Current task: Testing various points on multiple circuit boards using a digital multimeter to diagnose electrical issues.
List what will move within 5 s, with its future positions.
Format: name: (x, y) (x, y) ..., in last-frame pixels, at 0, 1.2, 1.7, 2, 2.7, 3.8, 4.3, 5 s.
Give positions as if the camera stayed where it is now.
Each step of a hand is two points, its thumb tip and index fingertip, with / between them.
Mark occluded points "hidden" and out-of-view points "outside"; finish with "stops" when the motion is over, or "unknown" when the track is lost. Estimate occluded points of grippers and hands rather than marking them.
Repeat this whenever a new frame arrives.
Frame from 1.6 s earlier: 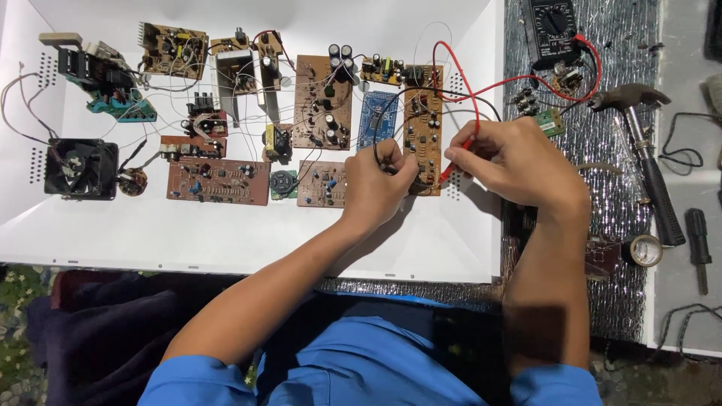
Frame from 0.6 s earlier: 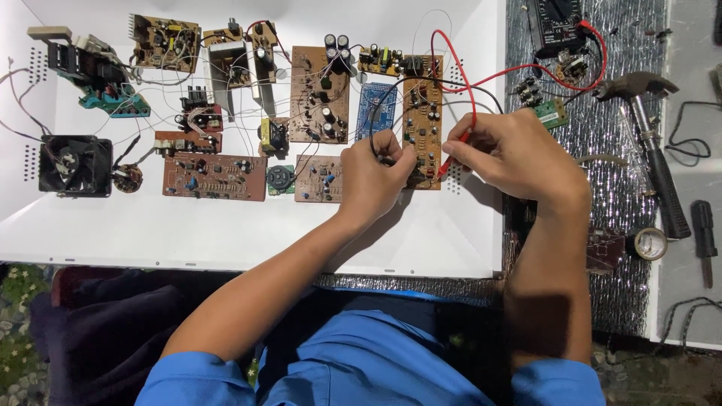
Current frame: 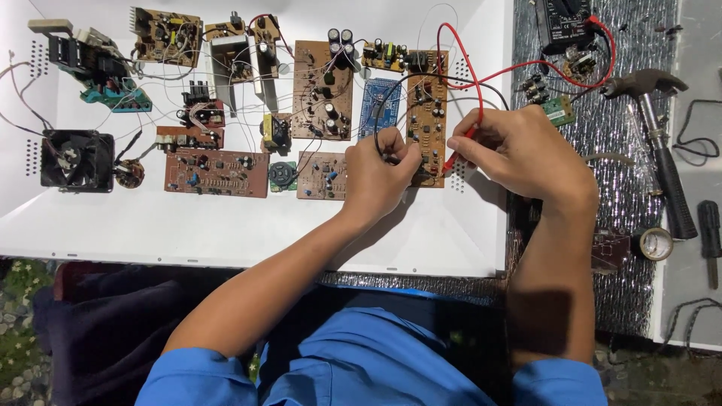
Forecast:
red multimeter probe: (460, 148) (460, 139) (461, 139) (461, 138) (464, 131) (462, 133) (453, 118) (399, 155)
black multimeter probe: (393, 159) (393, 151) (396, 151) (396, 150) (392, 142) (393, 143) (367, 129) (339, 183)
left hand: (409, 148)/(403, 166) (416, 133)/(396, 159) (418, 132)/(400, 158) (418, 132)/(399, 158) (414, 126)/(395, 151) (415, 125)/(396, 152) (387, 110)/(366, 138) (364, 166)/(354, 165)
right hand: (456, 144)/(454, 147) (457, 133)/(461, 138) (456, 132)/(459, 136) (455, 134)/(459, 136) (460, 124)/(462, 128) (457, 127)/(459, 131) (459, 104)/(459, 105) (399, 149)/(396, 150)

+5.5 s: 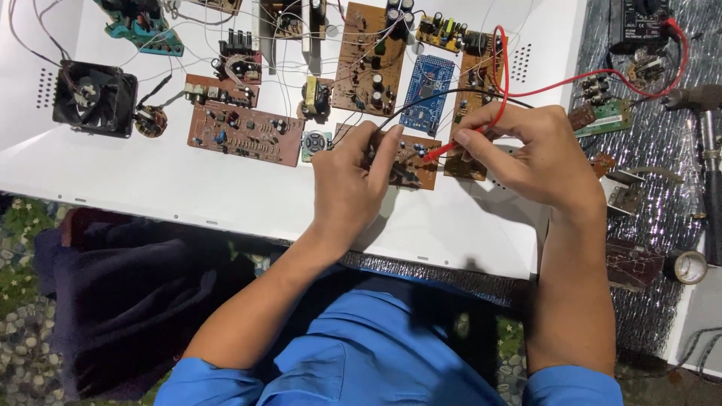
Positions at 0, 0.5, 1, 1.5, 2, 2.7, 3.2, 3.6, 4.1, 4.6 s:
black multimeter probe: (372, 161) (378, 167) (380, 172) (383, 175) (386, 182) (388, 178) stops
left hand: (397, 135)/(380, 164) (409, 147)/(390, 155) (398, 150)/(389, 173) (404, 154)/(387, 178) (416, 158)/(403, 172) (398, 151)/(398, 186) (397, 155)/(407, 141) (396, 155)/(406, 142) (390, 159)/(391, 139) (389, 159)/(397, 142)
right hand: (460, 135)/(457, 135) (459, 141)/(455, 141) (455, 149)/(452, 141) stops

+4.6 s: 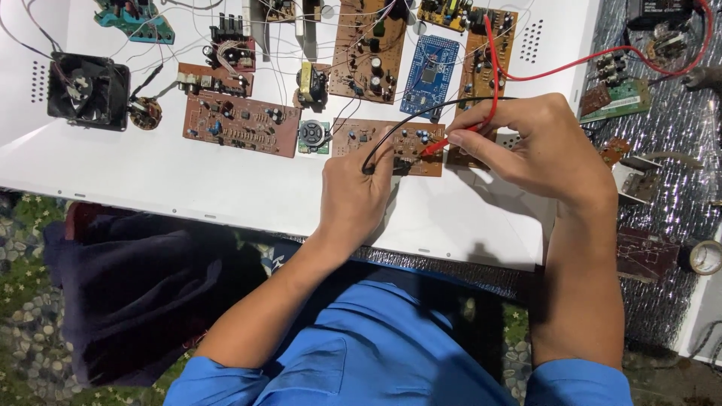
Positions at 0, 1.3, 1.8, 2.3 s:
left hand: (388, 148)/(396, 130) (384, 138)/(386, 172) (386, 144)/(397, 143) (384, 143)/(396, 149)

